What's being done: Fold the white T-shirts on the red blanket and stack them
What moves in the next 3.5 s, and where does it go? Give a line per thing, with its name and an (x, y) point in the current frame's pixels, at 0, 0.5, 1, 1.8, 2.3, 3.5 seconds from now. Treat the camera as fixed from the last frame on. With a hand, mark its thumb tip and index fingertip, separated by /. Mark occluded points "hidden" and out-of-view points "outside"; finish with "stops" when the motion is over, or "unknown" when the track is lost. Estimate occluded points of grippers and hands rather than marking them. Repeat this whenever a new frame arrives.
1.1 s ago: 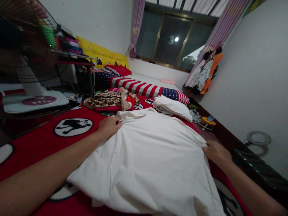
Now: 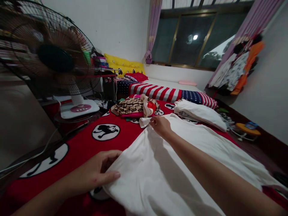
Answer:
white T-shirt: (173, 163) (176, 163) (208, 175) (200, 165) (206, 144) (198, 149)
left hand: (122, 176)/(131, 160) (118, 189)/(128, 156) (188, 187)/(190, 173) (185, 145)/(179, 132) (183, 147)/(184, 138) (187, 146)/(183, 134)
right hand: (151, 122)/(151, 121) (149, 117)/(150, 117) (188, 115)/(188, 113) (191, 126)/(192, 123) (172, 131)/(172, 132) (177, 115)/(180, 115)

